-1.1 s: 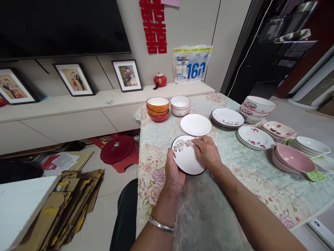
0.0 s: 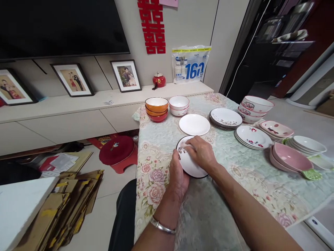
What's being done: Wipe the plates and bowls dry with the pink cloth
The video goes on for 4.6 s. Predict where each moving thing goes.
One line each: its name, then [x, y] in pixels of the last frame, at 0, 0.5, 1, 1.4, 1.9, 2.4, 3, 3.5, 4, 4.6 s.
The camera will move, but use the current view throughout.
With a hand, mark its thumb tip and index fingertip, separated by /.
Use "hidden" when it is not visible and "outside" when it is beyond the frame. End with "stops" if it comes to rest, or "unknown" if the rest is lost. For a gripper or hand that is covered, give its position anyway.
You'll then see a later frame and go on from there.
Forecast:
dark-rimmed floral plate: [194, 158] [196, 157] [192, 157] [183, 152] [177, 148] [186, 146] [196, 135] [181, 154] [188, 158] [194, 165]
pink cloth: [184, 146] [194, 145] [197, 145] [204, 173] [213, 167] [209, 168] hidden hidden [209, 163] [181, 152]
left hand: [177, 149]/[184, 148] [178, 149]/[185, 147] [175, 149]/[182, 147] [166, 149]/[174, 146] [159, 150]/[164, 144] [166, 146]/[174, 140] [169, 145]/[177, 142] [166, 145]/[174, 142] [182, 151]/[183, 145] [193, 160]/[187, 147]
right hand: [188, 147]/[186, 146] [197, 145]/[195, 144] [199, 145]/[198, 145] [190, 167]/[188, 168] [198, 155]/[199, 157] [193, 149]/[190, 142] [204, 140]/[201, 136] [192, 161]/[184, 156] [200, 143]/[194, 140] [186, 148]/[180, 149]

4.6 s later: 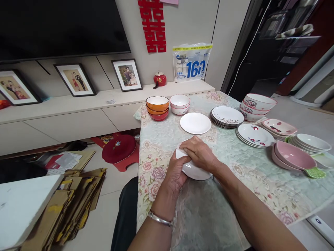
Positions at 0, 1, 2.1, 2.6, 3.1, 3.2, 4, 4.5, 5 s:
dark-rimmed floral plate: [194, 163] [195, 162] [197, 159] [198, 163] [199, 160] [199, 160] [197, 156] [201, 160] [202, 161]
pink cloth: [182, 151] hidden [209, 151] [183, 148] hidden hidden hidden hidden [208, 159]
left hand: [193, 157]/[187, 145] [194, 155]/[185, 143] [195, 159]/[188, 143] [201, 158]/[191, 142] [197, 158]/[190, 145] [197, 157]/[190, 145] [196, 157]/[188, 143] [199, 160]/[193, 145] [200, 161]/[194, 146]
right hand: [186, 146]/[181, 148] [188, 145]/[184, 145] [200, 137]/[198, 138] [187, 149]/[184, 149] [199, 140]/[196, 141] [194, 144]/[190, 144] [201, 139]/[199, 138] [197, 141]/[193, 141] [193, 143]/[189, 141]

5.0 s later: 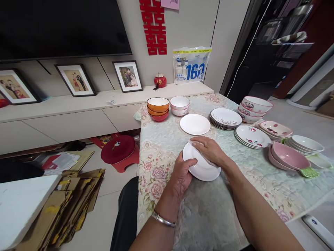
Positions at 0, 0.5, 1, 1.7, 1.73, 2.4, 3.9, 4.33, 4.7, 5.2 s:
dark-rimmed floral plate: [201, 161] [201, 161] [201, 163] [203, 160] [203, 160] [204, 160] [202, 162] [202, 160] [202, 162] [194, 155]
pink cloth: [208, 159] [210, 159] [212, 160] [184, 151] [184, 151] [212, 160] [183, 152] [210, 162] [188, 154] [203, 161]
left hand: [200, 160]/[194, 146] [201, 160]/[192, 145] [200, 161]/[193, 146] [203, 160]/[194, 146] [203, 160]/[194, 146] [202, 160]/[195, 148] [202, 160]/[192, 146] [201, 160]/[193, 147] [196, 162]/[193, 148] [181, 150]/[185, 145]
right hand: [193, 143]/[189, 141] [196, 142]/[192, 141] [197, 141]/[194, 140] [188, 150]/[183, 148] [187, 151]/[182, 150] [195, 142]/[192, 140] [186, 151]/[183, 153] [199, 139]/[197, 141] [189, 154]/[187, 157] [192, 154]/[191, 156]

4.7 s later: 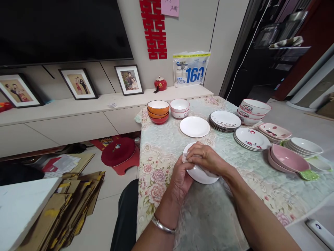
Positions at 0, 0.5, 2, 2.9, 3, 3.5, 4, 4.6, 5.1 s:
dark-rimmed floral plate: [201, 164] [194, 157] [179, 147] [199, 150] [199, 151] [205, 138] [220, 127] [225, 121] [227, 119]
pink cloth: [187, 156] [202, 163] [212, 168] [219, 167] stops
left hand: [196, 164]/[192, 150] [181, 152]/[185, 147] [171, 147]/[169, 141] [208, 168]/[210, 156] [207, 168]/[211, 158] [192, 161]/[191, 147] [193, 168]/[194, 153] [194, 172]/[198, 157] [194, 173]/[198, 158]
right hand: [188, 156]/[186, 159] [192, 156]/[190, 158] [200, 142]/[198, 144] [210, 133]/[204, 140] [207, 139]/[205, 143] [215, 136]/[215, 136] [229, 129]/[230, 131] [233, 126]/[234, 127] [230, 123]/[232, 125]

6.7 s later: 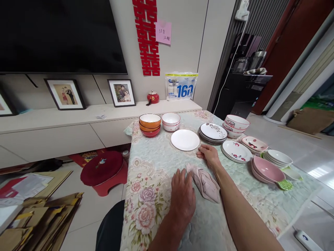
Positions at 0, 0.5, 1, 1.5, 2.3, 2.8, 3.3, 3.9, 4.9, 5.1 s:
plain white plate: [185, 140] [185, 140] [186, 146] [181, 163] [177, 160] [172, 159] [184, 165] [188, 167] [184, 172] [185, 172]
pink cloth: [205, 182] [205, 182] [205, 182] [205, 182] [205, 182] [201, 168] [179, 155] [179, 156] [189, 156] [187, 155]
left hand: [188, 190]/[191, 173] [188, 190]/[191, 173] [183, 171]/[177, 165] [180, 172]/[172, 160] [178, 171]/[169, 158] [176, 170]/[164, 157] [188, 177]/[178, 159] [190, 180]/[181, 160] [180, 170]/[183, 165] [183, 174]/[182, 163]
right hand: [198, 147]/[201, 145] [192, 145]/[195, 141] [198, 151]/[195, 147] [204, 144]/[202, 139] [204, 151]/[203, 149] [198, 160]/[197, 157] [179, 160]/[175, 152] [181, 155]/[179, 150] [192, 151]/[188, 143] [189, 151]/[187, 142]

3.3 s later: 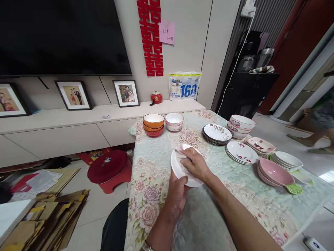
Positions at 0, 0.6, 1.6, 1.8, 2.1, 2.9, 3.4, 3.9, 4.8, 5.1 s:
plain white plate: [187, 165] [192, 167] [189, 172] [189, 172] [184, 167] [179, 166] [176, 165] [185, 169] [186, 168] [181, 167]
pink cloth: [183, 155] [183, 156] [193, 156] [191, 155] [191, 153] [183, 161] [192, 170] [175, 162] [197, 163] [195, 163]
left hand: [191, 177]/[181, 159] [193, 180]/[185, 160] [184, 171]/[186, 165] [187, 174]/[185, 163] [182, 168]/[179, 160] [169, 162]/[175, 157] [165, 162]/[173, 157] [174, 162]/[182, 158] [174, 163]/[181, 160] [168, 164]/[176, 159]
right hand: [183, 160]/[178, 152] [184, 155]/[182, 150] [195, 151]/[191, 143] [193, 151]/[190, 142] [194, 149]/[193, 141] [184, 158]/[182, 153] [190, 165]/[188, 165] [179, 165]/[176, 162] [195, 150]/[198, 155] [190, 154]/[192, 158]

